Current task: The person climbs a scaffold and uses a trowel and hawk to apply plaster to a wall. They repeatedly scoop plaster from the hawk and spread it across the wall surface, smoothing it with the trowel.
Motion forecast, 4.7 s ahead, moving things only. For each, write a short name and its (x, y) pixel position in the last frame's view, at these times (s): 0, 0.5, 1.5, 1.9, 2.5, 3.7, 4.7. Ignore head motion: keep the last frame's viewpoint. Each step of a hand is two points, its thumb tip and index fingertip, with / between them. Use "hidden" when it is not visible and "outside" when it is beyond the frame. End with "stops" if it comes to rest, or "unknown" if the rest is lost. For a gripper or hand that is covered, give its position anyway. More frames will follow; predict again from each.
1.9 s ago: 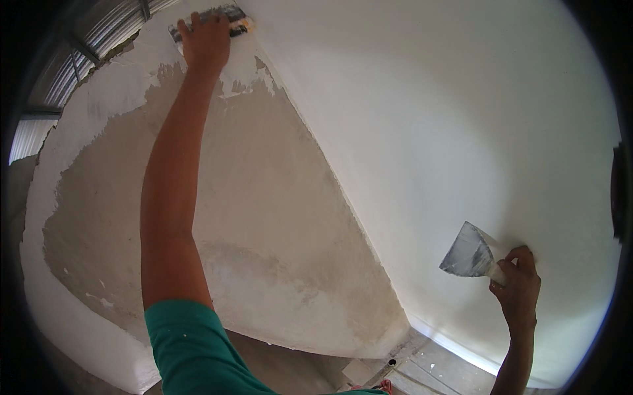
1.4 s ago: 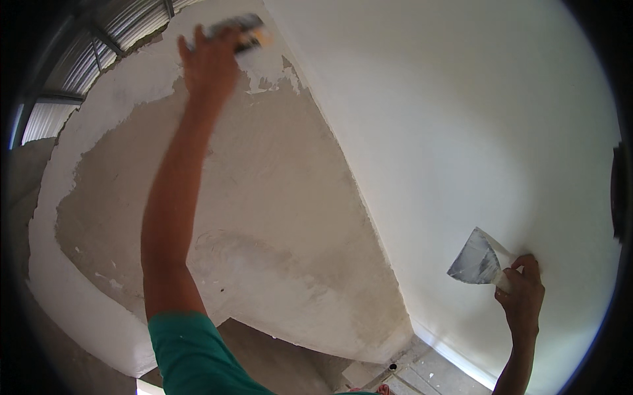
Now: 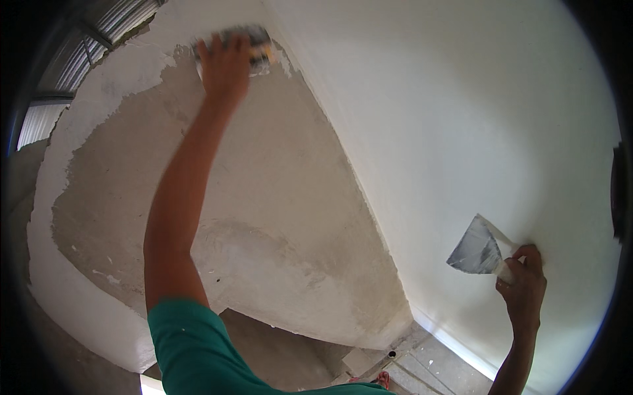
wide plastering blade with orange grip: (235, 51) outside (271, 92) (162, 14) (149, 58) (173, 72) (186, 13)
left hand: (234, 55)/(241, 36) (208, 1)/outside (260, 98)/(267, 72) (155, 28)/(167, 6) (138, 86)/(154, 46) (159, 82)/(172, 52) (172, 27)/(186, 5)

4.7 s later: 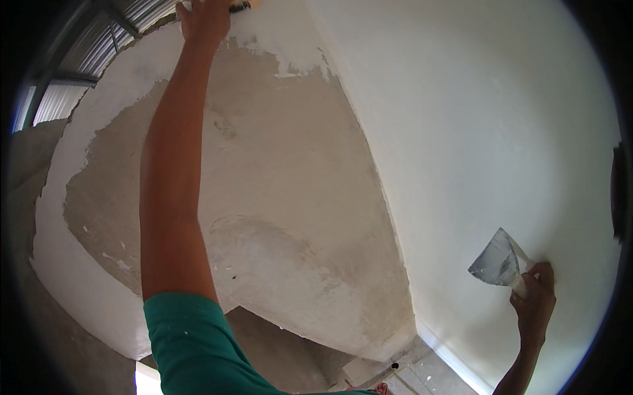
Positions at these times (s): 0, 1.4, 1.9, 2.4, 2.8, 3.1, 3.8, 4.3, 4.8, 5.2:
wide plastering blade with orange grip: (226, 5) (206, 21) (228, 104) (355, 375) (352, 374) (353, 380) (371, 382) (382, 376) (401, 371) (418, 380)
putty knife with pale handle: (500, 264) (500, 262) (499, 259) (490, 270) (413, 384) (417, 393) (417, 394) (441, 385) (434, 392) outside
left hand: (211, 16)/outside (197, 37)/(212, 9) (216, 126)/(228, 92) (354, 370)/(351, 372) (348, 372)/(348, 372) (353, 387)/(349, 377) outside/(373, 381) (380, 389)/(382, 380) (370, 393)/(382, 369) outside
right hand: (516, 298)/(525, 281) (516, 296)/(526, 281) (516, 294)/(525, 281) (503, 306)/(511, 294) outside/(425, 394) outside outside outside outside outside

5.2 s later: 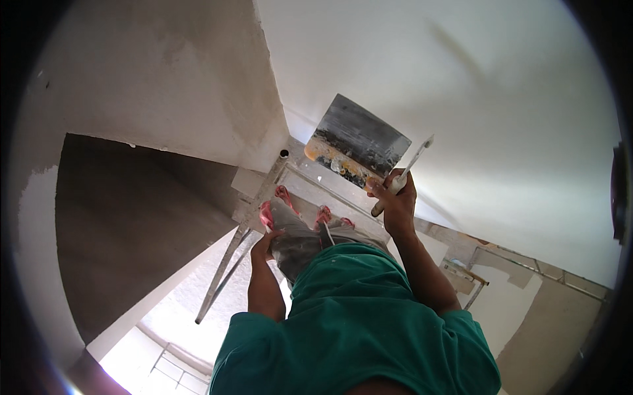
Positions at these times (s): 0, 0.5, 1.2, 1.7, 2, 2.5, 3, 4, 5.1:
wide plastering blade with orange grip: (357, 144) (355, 144) (331, 129) (329, 129) (326, 130) (321, 137) (327, 134) (337, 135) (345, 143)
putty knife with pale handle: (409, 166) (411, 159) (398, 164) (359, 181) (356, 179) (377, 165) (371, 175) (363, 174) (367, 159)
left hand: (281, 232)/(283, 235) (264, 266)/(260, 259) (300, 151)/(308, 140) (303, 156)/(311, 147) (302, 162)/(309, 154) (286, 164)/(292, 146) (286, 161)/(296, 144) (312, 154)/(316, 146) (309, 164)/(314, 155)
right hand: (370, 184)/(388, 183) (372, 181)/(389, 178) (394, 192)/(398, 188) (368, 214)/(377, 210) (369, 212)/(380, 209) (385, 198)/(389, 190) (389, 206)/(389, 192) (382, 207)/(383, 189) (387, 200)/(387, 183)

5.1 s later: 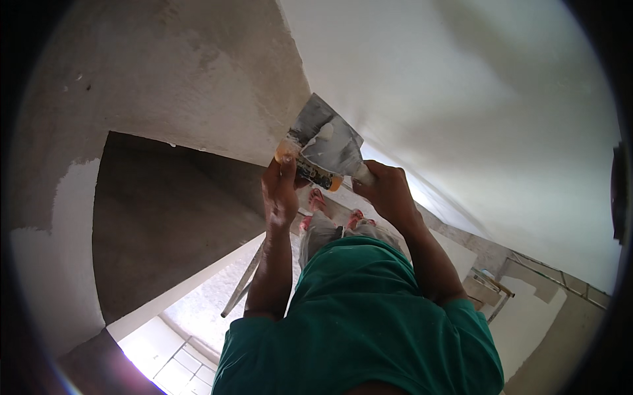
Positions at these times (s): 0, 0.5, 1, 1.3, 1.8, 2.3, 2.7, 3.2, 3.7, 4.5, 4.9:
wide plastering blade with orange grip: (315, 138) (303, 144) (304, 141) (291, 140) (300, 150) (288, 182) (316, 191) (308, 173) (263, 154) (303, 182) (294, 163)
putty knife with pale handle: (338, 152) (368, 158) (344, 150) (357, 167) (340, 157) (357, 142) (358, 145) (358, 153) (360, 154) (342, 158) (361, 161)
left hand: (280, 154)/(293, 149) (260, 148)/(278, 143) (272, 150)/(287, 146) (247, 149)/(262, 140) (267, 162)/(278, 153) (253, 176)/(264, 171) (293, 186)/(296, 184) (285, 167)/(287, 168) (237, 163)/(235, 148) (307, 189)/(298, 177) (286, 179)/(277, 166)
right hand: (357, 188)/(360, 173) (384, 189)/(387, 171) (364, 181)/(367, 165) (374, 199)/(376, 182) (360, 191)/(361, 172) (371, 177)/(375, 159) (366, 184)/(370, 172) (374, 192)/(373, 169) (379, 184)/(377, 160) (371, 187)/(375, 166) (344, 198)/(354, 186)

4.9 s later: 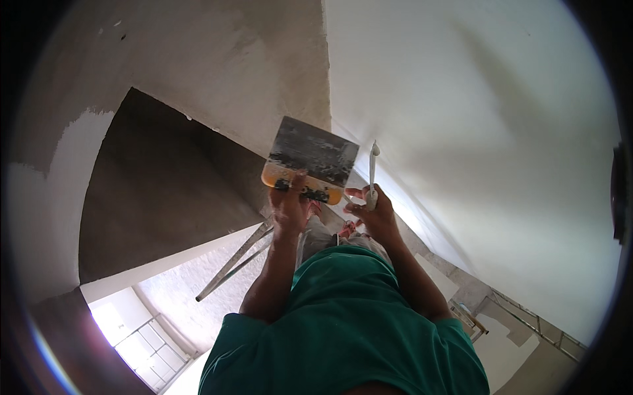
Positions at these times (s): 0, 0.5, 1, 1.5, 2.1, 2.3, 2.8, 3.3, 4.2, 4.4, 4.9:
wide plastering blade with orange grip: (311, 161) (338, 158) (384, 170) (388, 187) (376, 194) (380, 195) (371, 195) (327, 200) (138, 34) (143, 45) hidden
putty knife with pale handle: (373, 173) (402, 172) (436, 189) (434, 200) (425, 190) (429, 189) (422, 185) (392, 190) (418, 199) (419, 195) (408, 186)
left hand: (300, 175)/(293, 160) (329, 186)/(317, 167) (295, 198)/(268, 185) (320, 244)/(314, 246) (293, 252)/(293, 245) (290, 249)/(295, 244) (282, 244)/(284, 234) (339, 222)/(337, 206) (147, 55)/(142, 28) (153, 73)/(140, 40) unknown
right hand: (350, 205)/(361, 195) (356, 192)/(374, 192) (397, 201)/(412, 202) (403, 215)/(414, 212) (397, 217)/(409, 212) (401, 217)/(414, 212) (394, 219)/(406, 211) (359, 231)/(371, 219) (401, 227)/(410, 222) (406, 223)/(414, 219) (402, 215)/(407, 211)

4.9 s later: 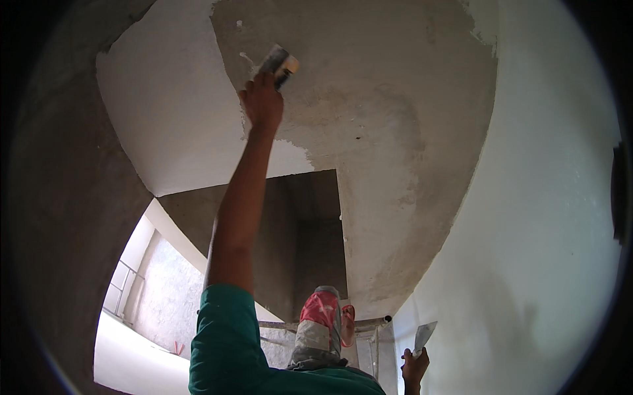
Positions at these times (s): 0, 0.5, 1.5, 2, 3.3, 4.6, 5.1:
wide plastering blade with orange grip: (274, 69) (335, 145) (350, 223) (309, 265) (390, 306) (421, 389) (420, 380)
putty knife with pale handle: (423, 337) (425, 343) (420, 349) (418, 342) (387, 379) outside outside
left hand: (271, 92)/(269, 75) (331, 162)/(340, 146) (347, 232)/(344, 223) (308, 273)/(305, 270) (380, 308)/(387, 303) (322, 344)/(327, 342) (395, 381)/(400, 380)
right hand: (408, 351)/(412, 352) (411, 357)/(413, 359) (408, 360)/(412, 362) (408, 360)/(419, 357) (368, 376)/(366, 382) outside outside

